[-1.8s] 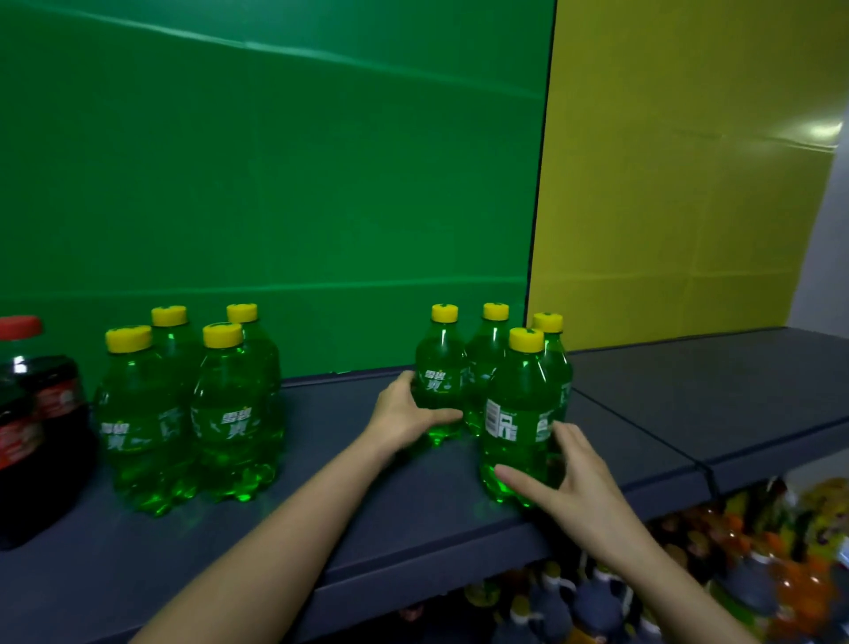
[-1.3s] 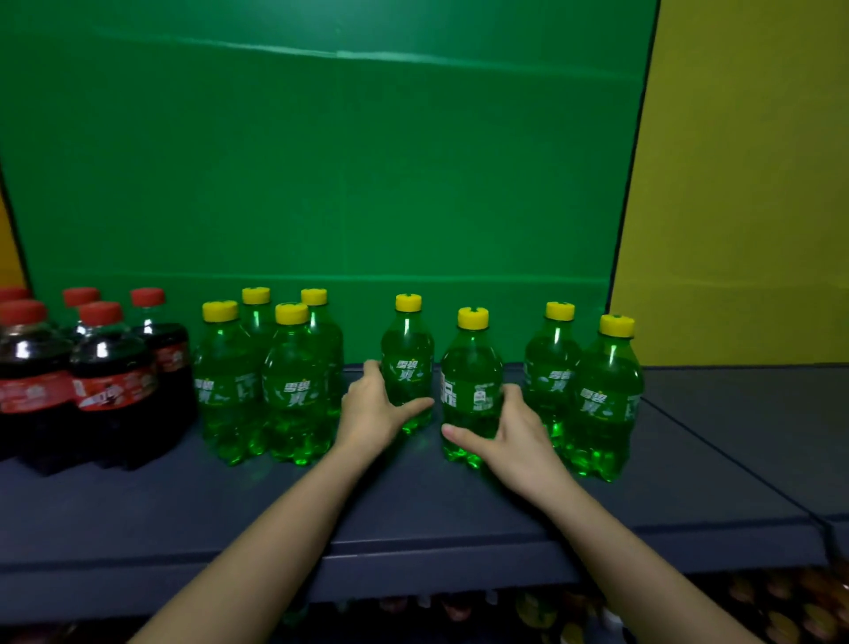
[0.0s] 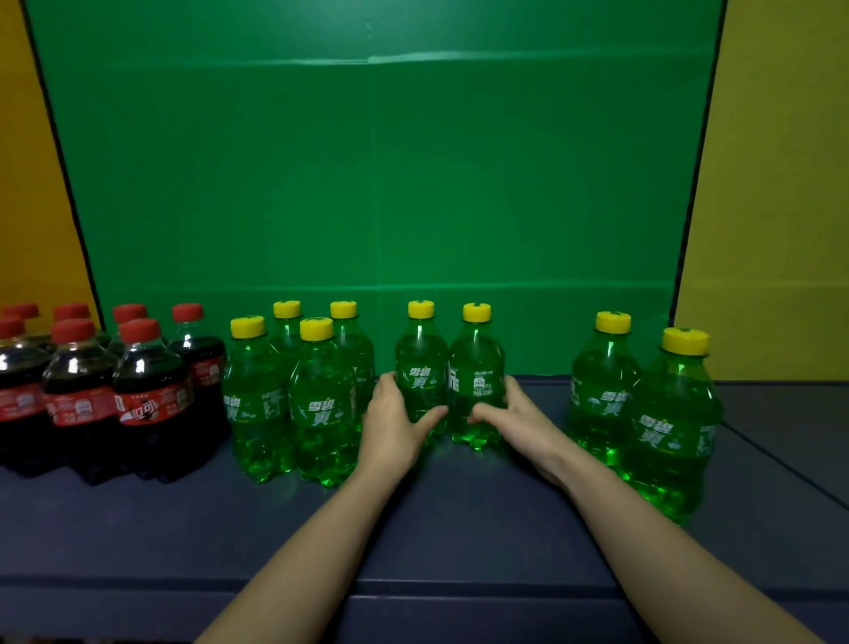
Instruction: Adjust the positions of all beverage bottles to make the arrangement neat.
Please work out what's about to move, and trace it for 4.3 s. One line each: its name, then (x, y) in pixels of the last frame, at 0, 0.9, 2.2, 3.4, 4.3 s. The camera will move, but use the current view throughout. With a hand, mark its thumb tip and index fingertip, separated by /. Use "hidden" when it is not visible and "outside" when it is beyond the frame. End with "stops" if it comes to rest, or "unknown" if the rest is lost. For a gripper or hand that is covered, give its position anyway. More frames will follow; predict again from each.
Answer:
green Sprite bottle: (422, 372) (417, 372) (403, 334) stops
green Sprite bottle: (476, 376) (472, 373) (469, 335) stops
green Sprite bottle: (602, 392) (602, 392) (467, 409) (417, 401) (419, 400)
green Sprite bottle: (671, 425) (671, 425) (580, 404) (477, 398) (480, 397)
green Sprite bottle: (322, 402) (322, 402) (322, 402) (322, 402) (349, 403)
left hand: (444, 405)/(399, 377) (435, 411)/(389, 368) (491, 441)/(448, 381) (272, 372)/(250, 332) (234, 322)/(291, 335)
right hand: (462, 414)/(475, 380) (450, 412)/(482, 378) (533, 447)/(572, 386) (478, 375)/(496, 357) (504, 334)/(485, 340)

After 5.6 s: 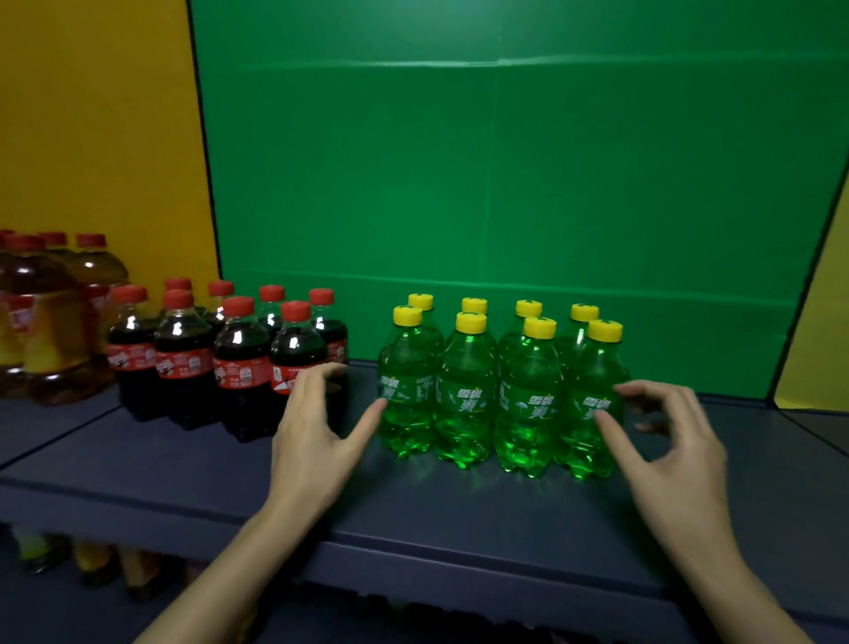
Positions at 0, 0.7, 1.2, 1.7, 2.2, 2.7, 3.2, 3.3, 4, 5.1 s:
small cola bottle: (135, 353) (109, 351) (125, 350) (143, 357) stops
small cola bottle: (244, 368) (244, 368) (251, 370) (260, 371) (268, 372) (232, 367) (232, 367) (232, 367) hidden hidden
small cola bottle: (299, 364) (294, 373) (309, 376) (313, 376) (317, 375) (320, 372) (320, 372) hidden hidden hidden
left hand: (385, 401)/(352, 369) (140, 392)/(104, 332) (155, 395)/(147, 350) (101, 310)/(170, 324) (106, 313)/(167, 322) (42, 376)/(46, 380) outside outside outside outside
right hand: (593, 415)/(608, 394) (258, 407)/(320, 354) (264, 399)/(323, 355) (304, 338)/(346, 341) (315, 342)/(337, 340) (230, 423)/(219, 417) (10, 418)/outside outside outside/(107, 304) outside/(93, 306)

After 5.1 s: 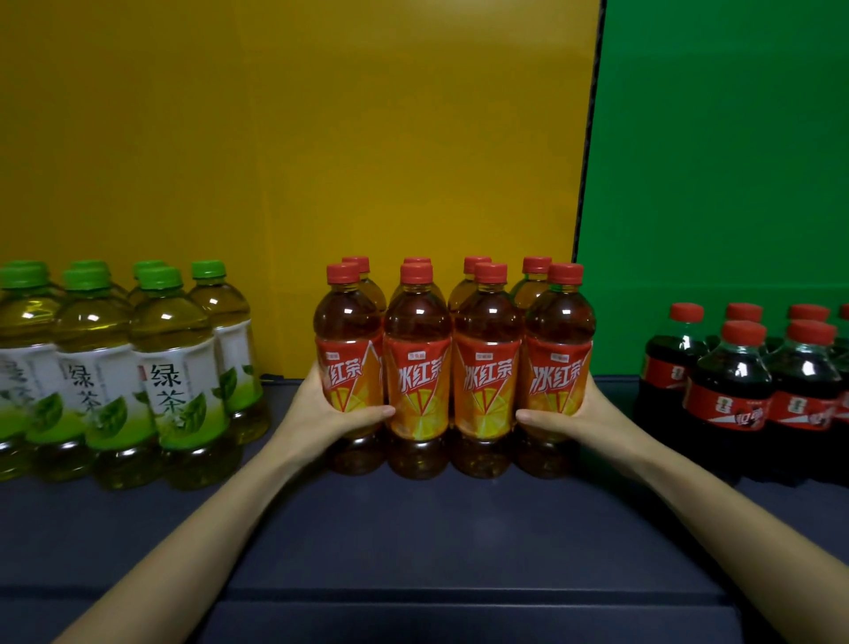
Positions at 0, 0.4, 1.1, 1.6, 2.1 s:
left hand: (390, 413)/(362, 349) (380, 419)/(354, 361) outside outside outside/(43, 372)
right hand: (519, 425)/(534, 347) (530, 441)/(530, 392) (222, 520)/(241, 462) (136, 437)/(251, 353) (139, 448)/(205, 352)

